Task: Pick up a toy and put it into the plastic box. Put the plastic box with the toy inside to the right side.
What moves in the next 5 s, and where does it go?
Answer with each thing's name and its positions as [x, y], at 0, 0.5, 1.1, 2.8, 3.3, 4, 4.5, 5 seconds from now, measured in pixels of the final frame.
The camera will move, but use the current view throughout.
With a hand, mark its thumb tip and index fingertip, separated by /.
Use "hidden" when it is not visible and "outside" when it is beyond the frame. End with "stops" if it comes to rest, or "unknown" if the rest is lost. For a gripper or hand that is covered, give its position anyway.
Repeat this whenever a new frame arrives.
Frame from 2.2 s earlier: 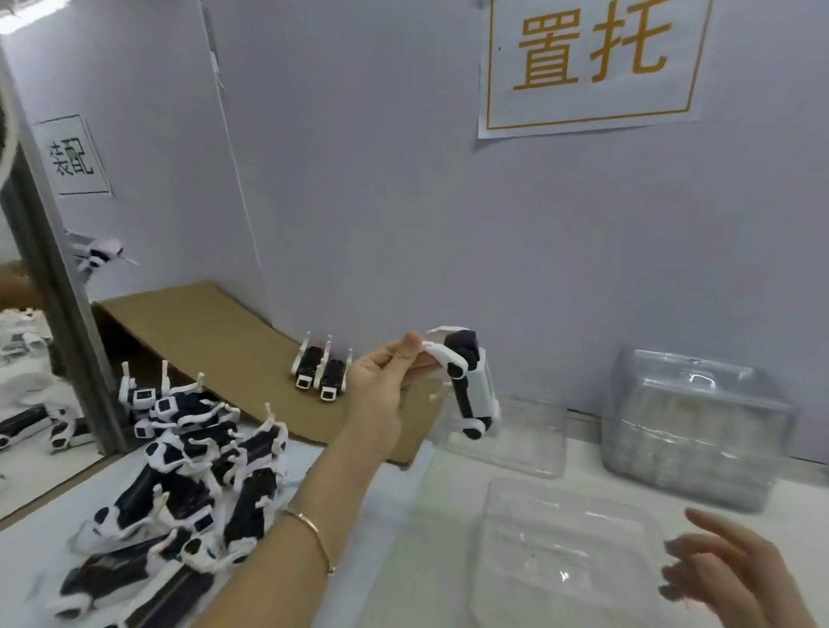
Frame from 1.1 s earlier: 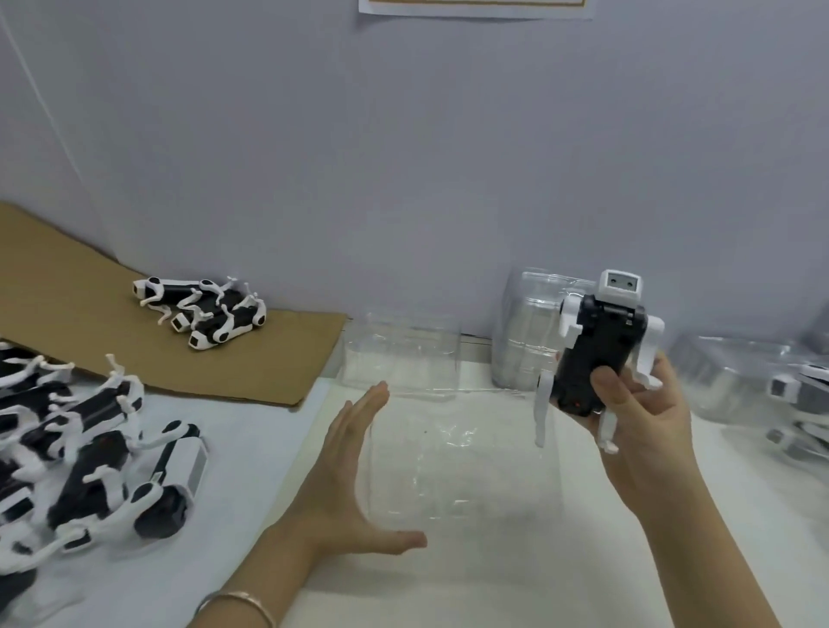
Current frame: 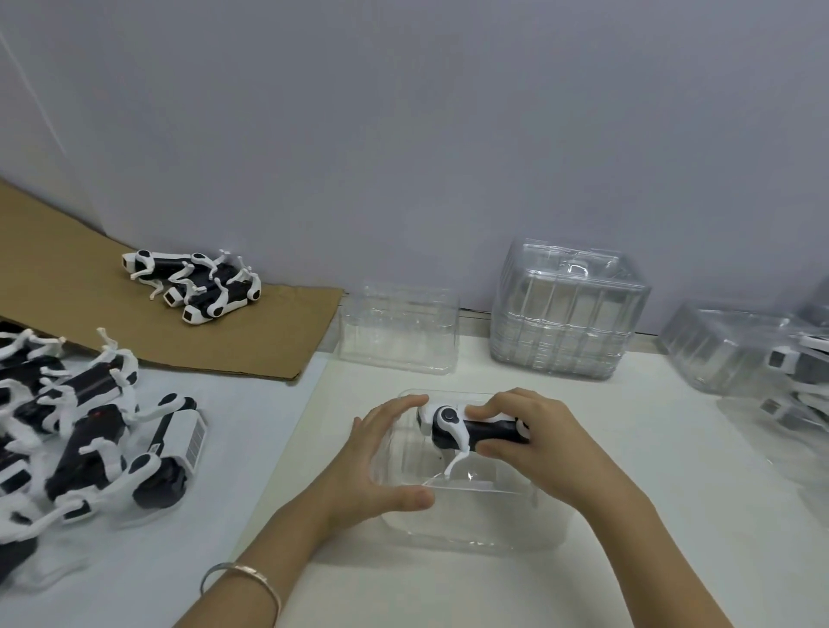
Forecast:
black and white toy robot dog: [474, 430] [481, 442] [481, 443] [518, 453] hidden hidden outside hidden
clear plastic box: [473, 477] [471, 478] [466, 474] [516, 472] hidden hidden outside hidden
left hand: [440, 504]/[428, 398] [440, 510]/[431, 406] [442, 504]/[437, 408] [448, 469]/[427, 396] unknown
right hand: [474, 443]/[464, 421] [515, 414]/[531, 352] [505, 417]/[518, 374] [553, 441]/[564, 374] unknown

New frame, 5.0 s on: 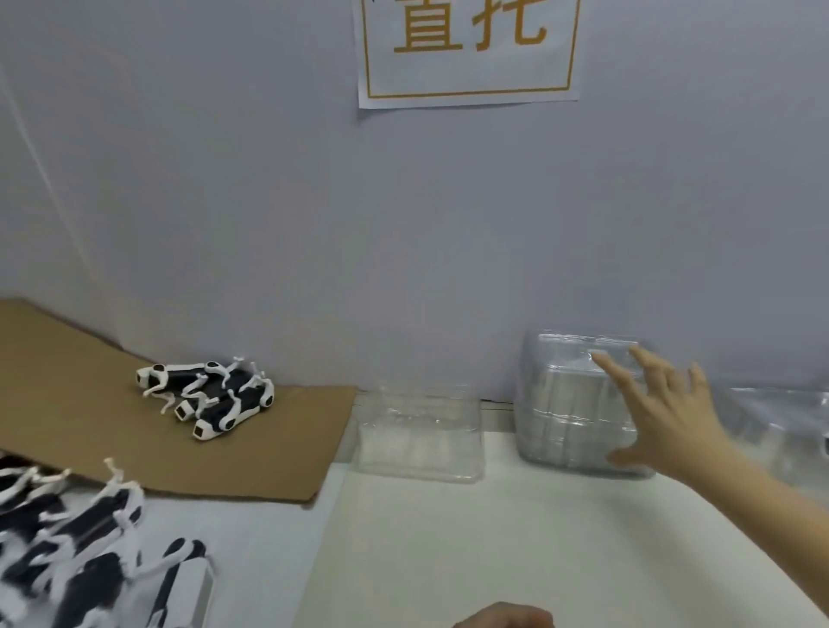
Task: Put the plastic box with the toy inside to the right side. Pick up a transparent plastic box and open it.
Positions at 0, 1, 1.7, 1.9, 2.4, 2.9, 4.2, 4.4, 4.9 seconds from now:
stack of clear plastic boxes: [583, 404] [600, 432] [576, 430] [583, 433] [587, 433] [594, 433] [584, 443] [586, 427] [577, 402]
clear plastic box: hidden hidden hidden hidden hidden hidden [729, 400] [782, 386] [719, 347]

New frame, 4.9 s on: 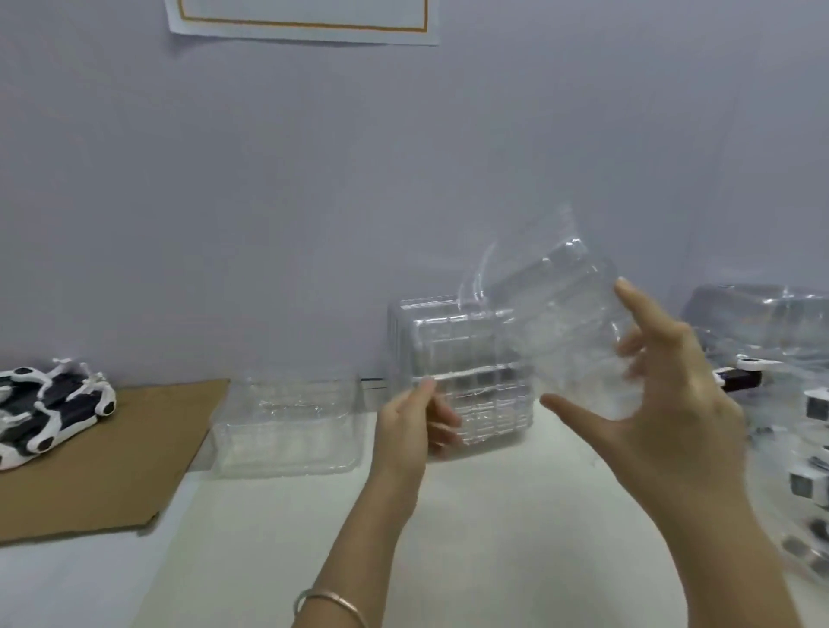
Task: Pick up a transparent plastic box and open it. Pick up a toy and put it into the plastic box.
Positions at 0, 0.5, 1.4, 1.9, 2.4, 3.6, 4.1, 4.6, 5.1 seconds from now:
clear plastic box: [557, 311] [491, 347] [361, 536] [361, 536] [361, 536] outside [380, 624] outside [368, 497]
black and white toy robot dog: [58, 421] [58, 421] [58, 421] hidden hidden [348, 535] [357, 626] outside [348, 510]
left hand: [434, 375]/[457, 415] [348, 366]/[368, 397] unknown
right hand: [540, 404]/[619, 282] [508, 421]/[601, 278] unknown

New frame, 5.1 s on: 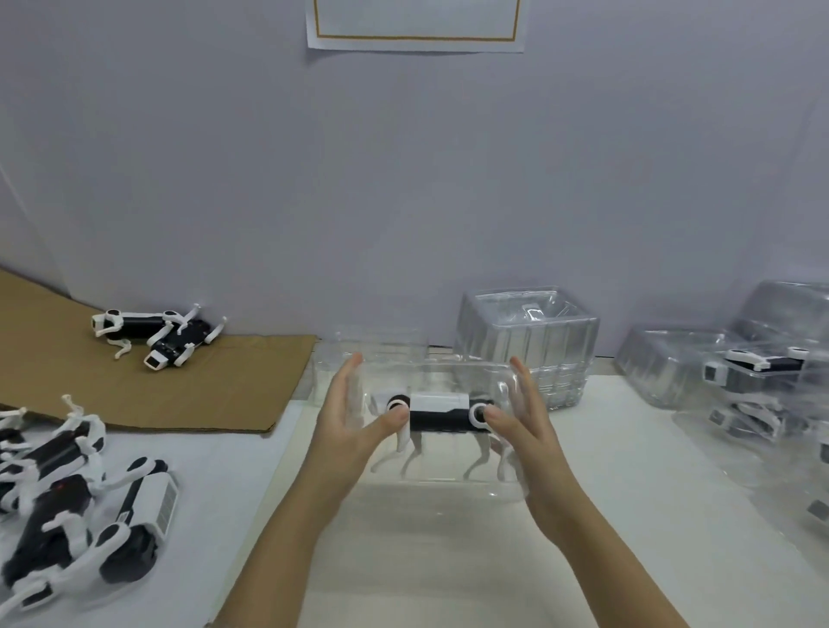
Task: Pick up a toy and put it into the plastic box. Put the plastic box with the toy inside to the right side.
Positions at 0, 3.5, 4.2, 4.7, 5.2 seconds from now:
stack of clear plastic boxes: [528, 343] [528, 343] [513, 363] [504, 377] [507, 370]
clear plastic box: [438, 427] outside hidden hidden hidden
black and white toy robot dog: [439, 413] outside hidden hidden hidden
left hand: [408, 404]/[366, 345] [436, 467]/[450, 464] [435, 473]/[444, 462] [555, 510]/[493, 430] [542, 520]/[499, 436]
right hand: [481, 417]/[505, 348] [815, 340]/outside [495, 411]/[489, 345] [475, 397]/[458, 317] [511, 382]/[491, 318]

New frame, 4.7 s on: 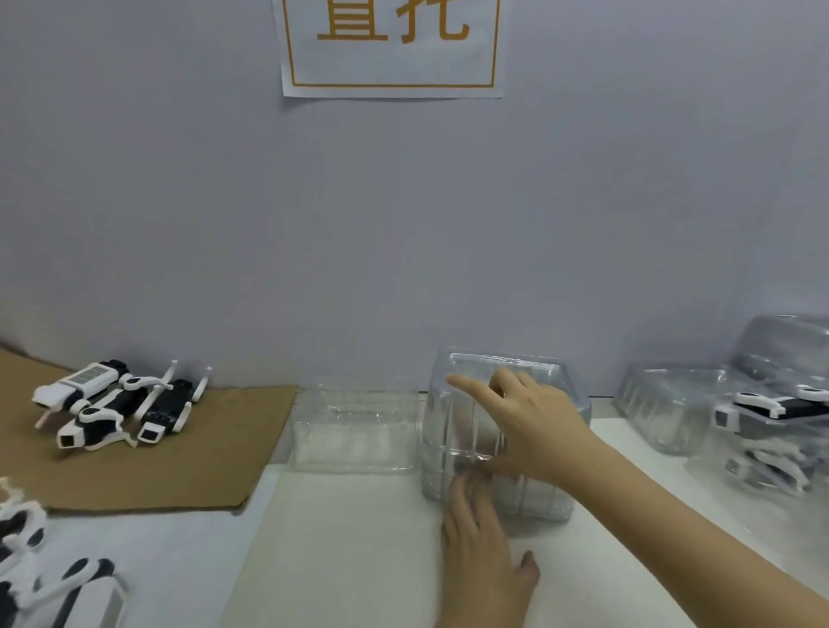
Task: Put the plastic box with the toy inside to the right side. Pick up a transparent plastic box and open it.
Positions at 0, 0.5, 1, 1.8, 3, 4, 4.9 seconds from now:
small stack of clear plastic boxes: hidden hidden [509, 369] [507, 348] [510, 356] [553, 433] [539, 438]
clear plastic box: hidden hidden hidden hidden [496, 382] [514, 453] [486, 459]
left hand: [571, 598]/[494, 496] [556, 606]/[500, 500] [475, 432]/[485, 430] [493, 432]/[486, 432] [487, 389]/[491, 391] [482, 406]/[494, 407] [509, 408]/[497, 412]
right hand: [473, 460]/[450, 371] [511, 442]/[485, 369] [521, 434]/[494, 352] [529, 399]/[503, 309] [531, 415]/[512, 318] [554, 445]/[564, 370] [491, 493]/[581, 363]

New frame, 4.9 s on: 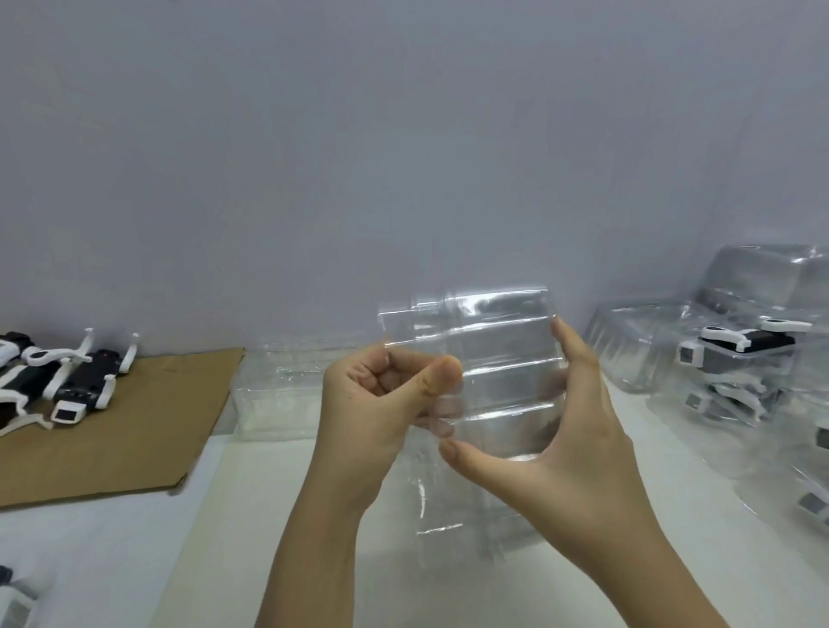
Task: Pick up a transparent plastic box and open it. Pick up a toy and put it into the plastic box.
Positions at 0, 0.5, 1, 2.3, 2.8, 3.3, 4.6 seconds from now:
small stack of clear plastic boxes: [499, 395] [523, 387] [502, 271] hidden hidden hidden hidden
clear plastic box: [447, 414] [440, 414] [330, 432] hidden hidden [388, 494] [410, 487]
black and white toy robot dog: [88, 383] [88, 383] [88, 383] hidden hidden hidden [402, 464]
left hand: [462, 363]/[449, 367] [470, 370]/[454, 355] [245, 442]/[253, 439] unknown
right hand: [441, 465]/[548, 304] [462, 455]/[565, 299] [541, 364]/[527, 229] unknown

